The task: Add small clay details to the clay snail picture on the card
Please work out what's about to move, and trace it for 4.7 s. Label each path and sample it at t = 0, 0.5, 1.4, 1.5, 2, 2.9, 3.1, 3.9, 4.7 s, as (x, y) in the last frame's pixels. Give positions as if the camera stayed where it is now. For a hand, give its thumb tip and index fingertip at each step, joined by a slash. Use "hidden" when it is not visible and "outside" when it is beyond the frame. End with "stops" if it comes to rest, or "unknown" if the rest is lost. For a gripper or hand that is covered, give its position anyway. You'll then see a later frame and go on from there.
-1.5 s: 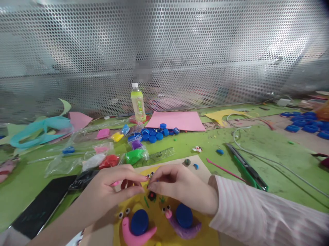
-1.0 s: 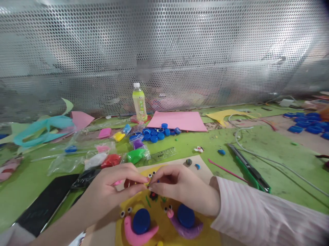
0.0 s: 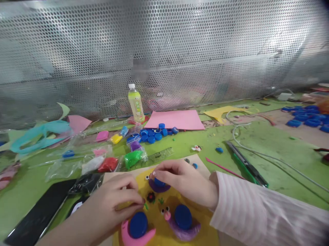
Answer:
left hand: (140, 200)/(140, 208) (143, 200)/(142, 209) (141, 200)/(143, 209) (140, 199)/(143, 209) (139, 200)/(143, 208) (141, 201)/(142, 207) (141, 200)/(142, 207) (139, 199)/(141, 205) (142, 195)/(140, 200)
right hand: (152, 174)/(150, 179) (155, 172)/(151, 178) (159, 202)/(150, 210) (159, 203)/(151, 211) (155, 207)/(150, 212) (154, 205)/(152, 210) (154, 207)/(153, 211) (154, 206)/(149, 209) (153, 214)/(149, 211)

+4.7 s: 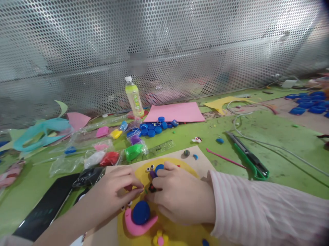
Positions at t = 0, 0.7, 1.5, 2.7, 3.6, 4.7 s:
white clay figure with black hat: (196, 140) (196, 140) (196, 140) (196, 140) (193, 141) (168, 202)
left hand: (143, 186)/(141, 191) (142, 185)/(140, 190) (139, 182)/(139, 185) (124, 165)/(117, 168) (129, 161)/(129, 158) (138, 139)/(138, 137)
right hand: (154, 203)/(151, 201) (156, 201)/(151, 198) (154, 198)/(150, 198) (198, 136)/(198, 130) (197, 141)/(188, 129) (171, 207)/(148, 190)

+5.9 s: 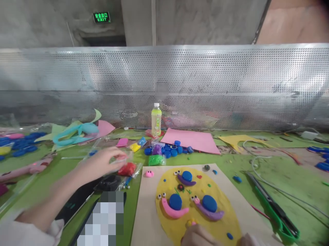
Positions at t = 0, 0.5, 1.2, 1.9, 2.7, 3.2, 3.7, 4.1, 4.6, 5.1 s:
bag of red clay: (127, 169) (130, 170) (148, 196) (154, 200) (154, 197) (154, 198) (157, 201) (157, 171) (153, 171) (146, 185)
left hand: (128, 160)/(126, 157) (137, 171)/(138, 161) (165, 206)/(165, 184) (171, 242)/(170, 184) (169, 239)/(168, 187) (169, 241)/(169, 188) (163, 221)/(172, 190) (158, 185)/(153, 188) (145, 176)/(144, 192) (160, 192)/(157, 166)

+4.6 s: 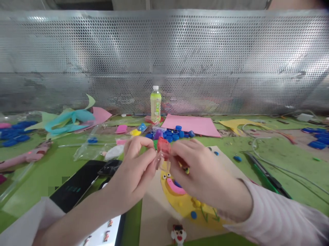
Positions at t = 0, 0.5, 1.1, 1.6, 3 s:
bag of red clay: (163, 148) (155, 163) (158, 158) (159, 152) (134, 144)
left hand: (150, 157)/(150, 172) (165, 172)/(161, 148) (168, 168)/(164, 143) (169, 160)/(164, 138) (137, 145)/(131, 141)
right hand: (174, 157)/(178, 167) (174, 165)/(175, 171) (166, 157)/(161, 158) (175, 146)/(166, 151) (190, 172)/(185, 177)

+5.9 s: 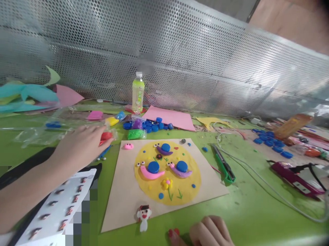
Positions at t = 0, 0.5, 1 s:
left hand: (109, 138)/(104, 133) (109, 138)/(103, 132) (111, 135)/(108, 125)

